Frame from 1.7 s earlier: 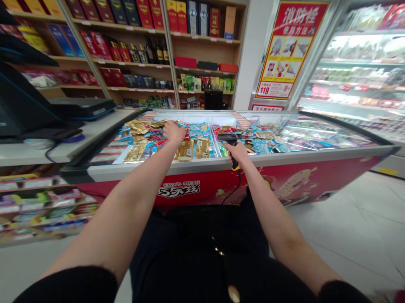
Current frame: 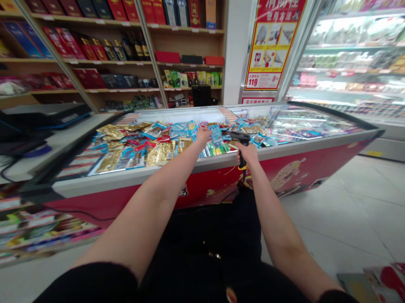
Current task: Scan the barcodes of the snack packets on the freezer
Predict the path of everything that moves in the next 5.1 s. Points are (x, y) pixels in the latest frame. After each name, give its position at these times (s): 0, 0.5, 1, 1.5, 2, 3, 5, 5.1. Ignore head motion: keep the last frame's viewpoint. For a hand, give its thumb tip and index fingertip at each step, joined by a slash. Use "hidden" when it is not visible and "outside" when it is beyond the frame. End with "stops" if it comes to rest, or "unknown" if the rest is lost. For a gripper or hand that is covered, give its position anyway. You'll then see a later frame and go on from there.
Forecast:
black handheld barcode scanner: (242, 139) (225, 139) (222, 139) (216, 139) (214, 140) (238, 138) (232, 139) (228, 139)
light blue snack packet: (215, 132) (203, 131) (199, 130) (191, 131) (170, 132) (173, 134) stops
left hand: (213, 133)/(208, 131) (200, 130)/(196, 128) (198, 129)/(194, 127) (190, 129)/(186, 127) (164, 128)/(159, 124) (208, 130)/(207, 129) unknown
right hand: (235, 143)/(238, 148) (220, 145)/(223, 150) (218, 145)/(221, 151) (211, 145)/(215, 150) (210, 146)/(214, 151) (231, 142)/(235, 147) (227, 144)/(230, 148) (223, 144)/(226, 148)

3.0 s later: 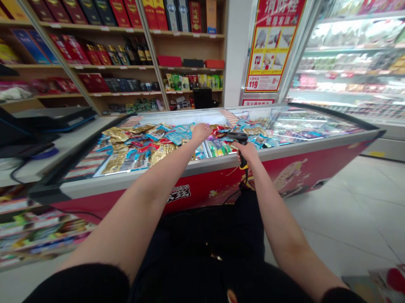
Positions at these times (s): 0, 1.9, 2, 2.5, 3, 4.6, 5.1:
black handheld barcode scanner: (240, 139) (235, 140) (230, 140) (217, 141) (215, 141) hidden (211, 136)
gold foil snack packet: hidden hidden (213, 137) (201, 135) (199, 134) (205, 133) (192, 132)
right hand: (233, 143)/(237, 148) (229, 146)/(232, 150) (225, 145)/(228, 149) (213, 147)/(217, 152) (211, 147)/(215, 153) unknown

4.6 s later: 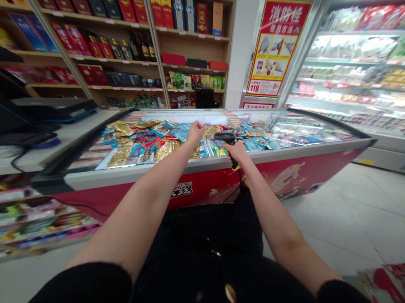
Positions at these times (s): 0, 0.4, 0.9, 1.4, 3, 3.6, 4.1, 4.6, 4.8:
black handheld barcode scanner: hidden (217, 135) (212, 135) (221, 137) (246, 141) (234, 140) (231, 140) (226, 138) (222, 136)
gold foil snack packet: (211, 131) (199, 130) (163, 132) hidden (156, 139) stops
red snack packet: hidden hidden hidden hidden (223, 139) (211, 127) (211, 128) (207, 131) (199, 129)
left hand: (203, 129)/(201, 129) (191, 128)/(189, 128) (157, 129)/(154, 126) (170, 130)/(168, 128) (224, 144)/(222, 139) (216, 134)/(212, 129) (214, 134)/(211, 130) (209, 135)/(208, 131) (202, 133)/(200, 129)

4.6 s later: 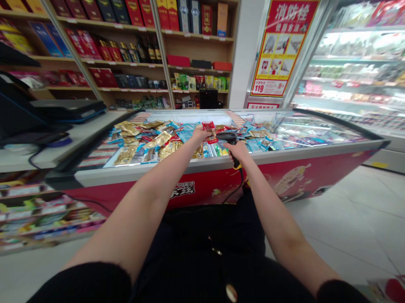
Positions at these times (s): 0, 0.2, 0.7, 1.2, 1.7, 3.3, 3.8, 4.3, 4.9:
black handheld barcode scanner: (228, 138) (224, 137) (218, 138) (224, 140) (248, 142) (239, 140) (239, 141) (240, 140) (235, 137)
red snack packet: (209, 131) (202, 129) hidden hidden hidden hidden hidden hidden hidden
gold foil snack packet: hidden hidden hidden hidden hidden (221, 141) (221, 141) (220, 139) (215, 134)
right hand: (224, 144)/(228, 148) (219, 143)/(223, 146) (214, 144)/(218, 147) (220, 145)/(224, 148) (242, 146)/(245, 150) (233, 144)/(237, 148) (234, 145)/(237, 148) (234, 144)/(238, 149) (230, 142)/(233, 147)

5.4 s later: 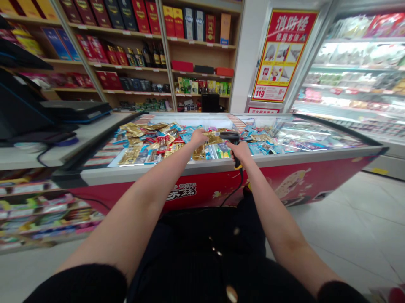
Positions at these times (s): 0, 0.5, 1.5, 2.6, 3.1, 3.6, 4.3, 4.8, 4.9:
black handheld barcode scanner: (232, 138) (224, 139) (246, 144) (249, 147) (241, 142) (240, 141) stops
gold foil snack packet: (213, 136) (177, 130) (169, 136) stops
left hand: (207, 140)/(207, 134) (175, 133)/(171, 128) (213, 134)/(213, 131) (226, 142)/(226, 142) (220, 140)/(220, 139) (219, 154)/(218, 151) (220, 142)/(217, 142) stops
right hand: (226, 143)/(230, 149) (220, 145)/(223, 148) (240, 149)/(243, 152) (244, 151)/(247, 154) (235, 147)/(238, 150) unknown

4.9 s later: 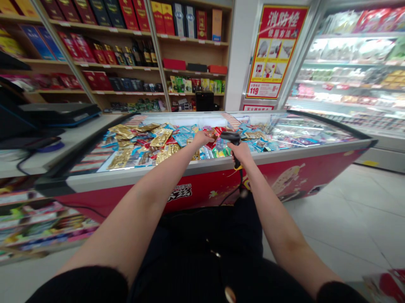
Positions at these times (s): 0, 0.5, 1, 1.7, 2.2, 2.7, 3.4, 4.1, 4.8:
black handheld barcode scanner: (232, 139) (230, 137) (228, 137) (220, 139) (224, 142) (249, 141) (263, 146) (245, 143) (236, 141)
red snack packet: (214, 136) (212, 134) (192, 134) (163, 134) (165, 136) stops
light blue snack packet: hidden hidden hidden hidden hidden hidden (243, 141) (224, 135) (216, 134)
right hand: (226, 144)/(230, 148) (225, 143)/(229, 149) (222, 141)/(226, 148) (214, 144)/(218, 149) (219, 146)/(222, 150) (243, 145)/(245, 149) (256, 149)/(259, 152) (239, 148)/(242, 152) (230, 146)/(234, 151)

